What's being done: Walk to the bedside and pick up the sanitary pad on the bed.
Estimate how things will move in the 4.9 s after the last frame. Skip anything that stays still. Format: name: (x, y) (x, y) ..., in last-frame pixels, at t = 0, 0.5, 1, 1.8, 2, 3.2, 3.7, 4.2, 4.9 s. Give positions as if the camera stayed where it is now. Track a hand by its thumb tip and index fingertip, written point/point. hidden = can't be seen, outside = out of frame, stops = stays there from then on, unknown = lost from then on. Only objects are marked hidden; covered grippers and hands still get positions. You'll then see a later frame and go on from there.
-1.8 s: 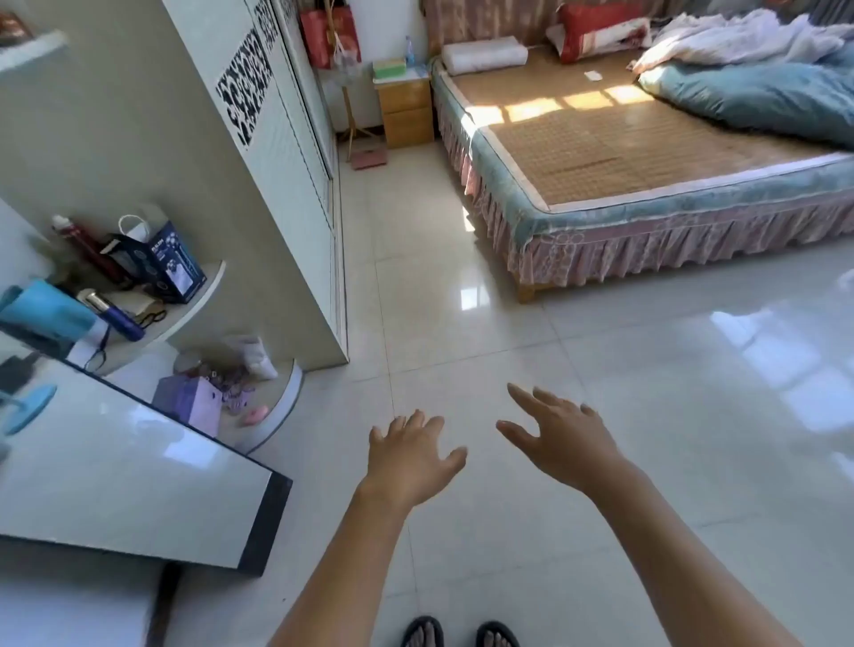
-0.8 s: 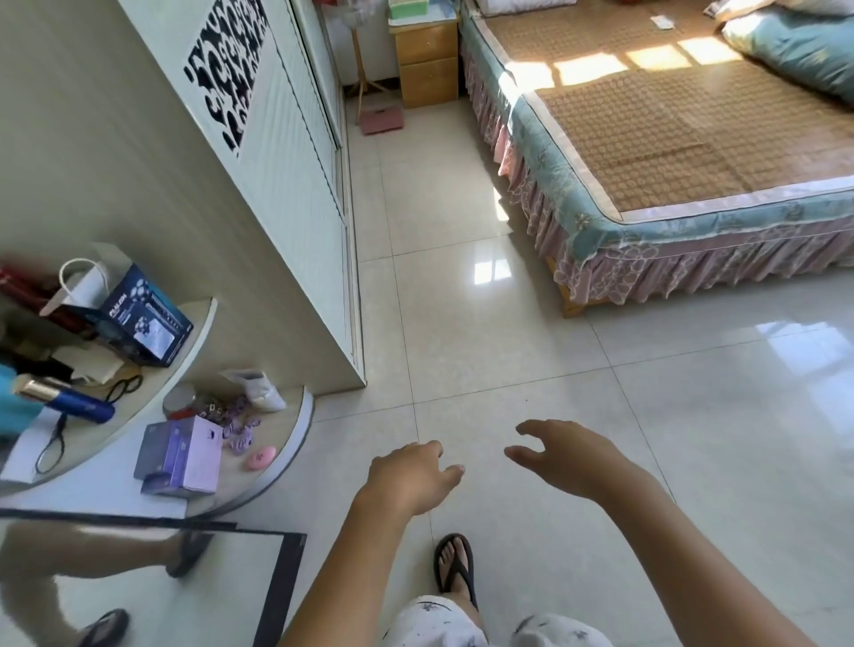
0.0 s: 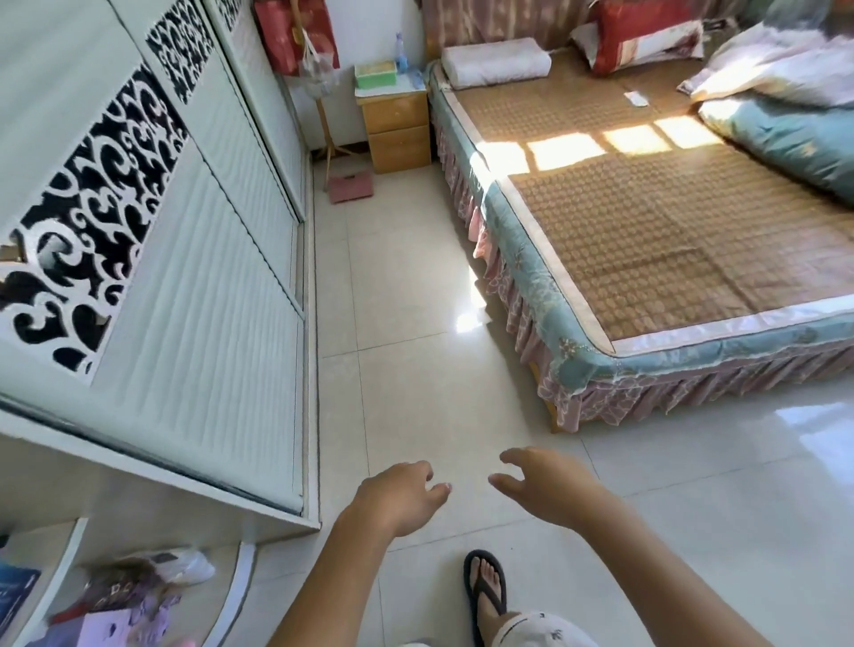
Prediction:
left hand: (449, 476)/(429, 467) (431, 316)/(418, 325) (396, 185)/(390, 196) (407, 87)/(401, 100) (411, 79)/(406, 91) (462, 28)/(460, 37) (494, 22)/(494, 31) (530, 34)/(530, 43) (600, 108)/(609, 102)
right hand: (488, 469)/(498, 449) (466, 311)/(475, 306) (419, 190)/(431, 194) (426, 94)/(435, 105) (425, 81)/(432, 92) (475, 30)/(484, 41) unknown

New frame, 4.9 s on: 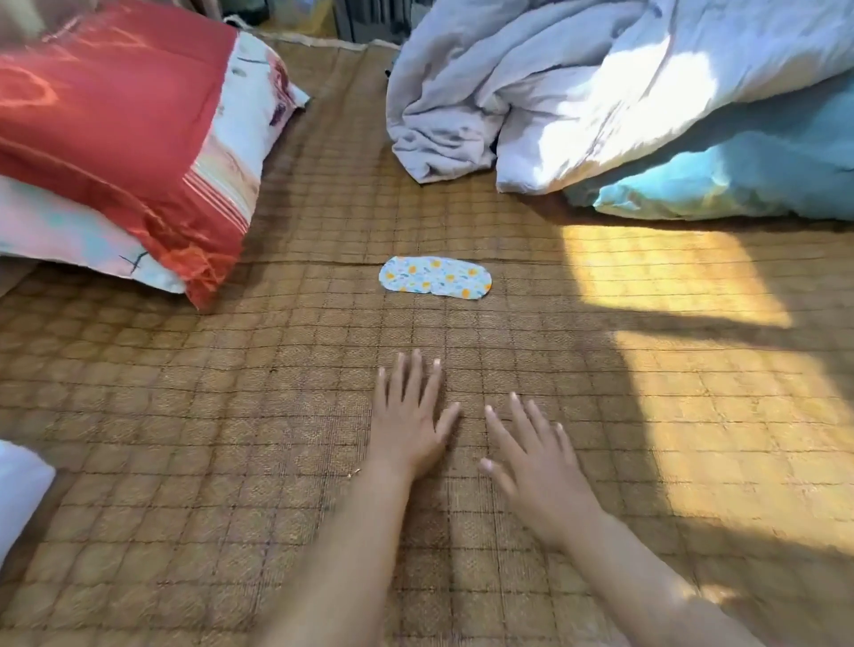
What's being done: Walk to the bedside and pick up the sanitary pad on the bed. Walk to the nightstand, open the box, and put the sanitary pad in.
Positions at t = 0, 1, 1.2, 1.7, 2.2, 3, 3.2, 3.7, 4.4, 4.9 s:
floral-patterned sanitary pad: (435, 277) (442, 284) (450, 302) (504, 419) outside hidden hidden hidden hidden hidden
left hand: (454, 409)/(435, 363) (444, 424)/(433, 373) (445, 423)/(434, 374) (445, 412)/(434, 368) outside/(506, 611) unknown
right hand: (481, 448)/(487, 394) (442, 304)/(457, 296) (460, 342)/(469, 331) (498, 494)/(501, 445) outside unknown

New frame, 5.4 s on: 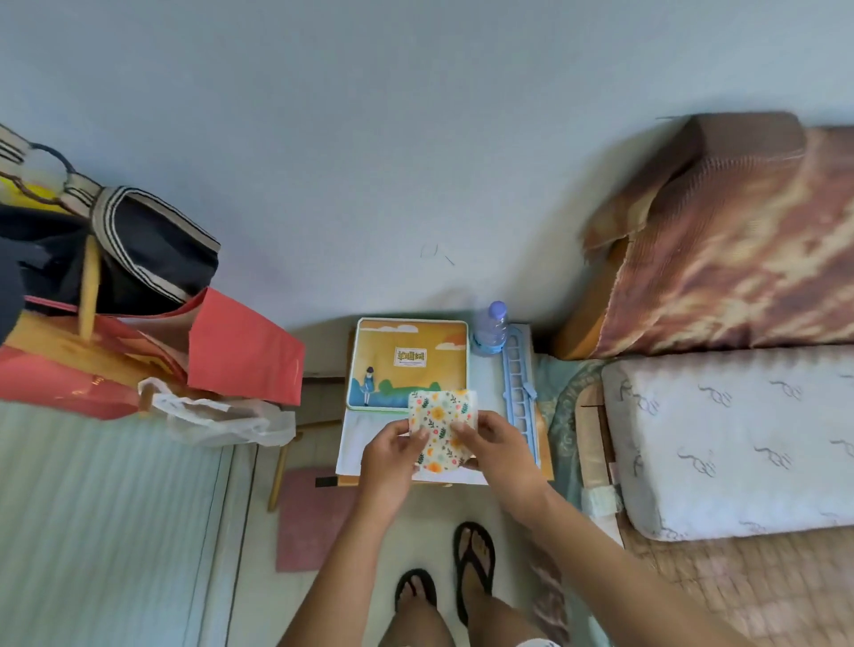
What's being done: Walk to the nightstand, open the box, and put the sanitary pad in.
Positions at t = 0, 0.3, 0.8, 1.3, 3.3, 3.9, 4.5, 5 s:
floral-patterned sanitary pad: (442, 430) (400, 406) (377, 405) (377, 401) (403, 363) hidden hidden hidden
yellow illustrated box lid: (408, 363) (408, 363) (408, 363) (408, 363) (462, 420) (411, 370) stops
left hand: (425, 428)/(424, 425) (393, 410)/(387, 407) (371, 410)/(366, 409) (371, 406)/(367, 404) (384, 385)/(379, 383) (349, 403)/(350, 397) stops
right hand: (453, 426)/(454, 427) (427, 411)/(431, 413) (462, 395)/(467, 417) (471, 398)/(473, 407) (524, 476)/(528, 473) (470, 409)/(475, 408) stops

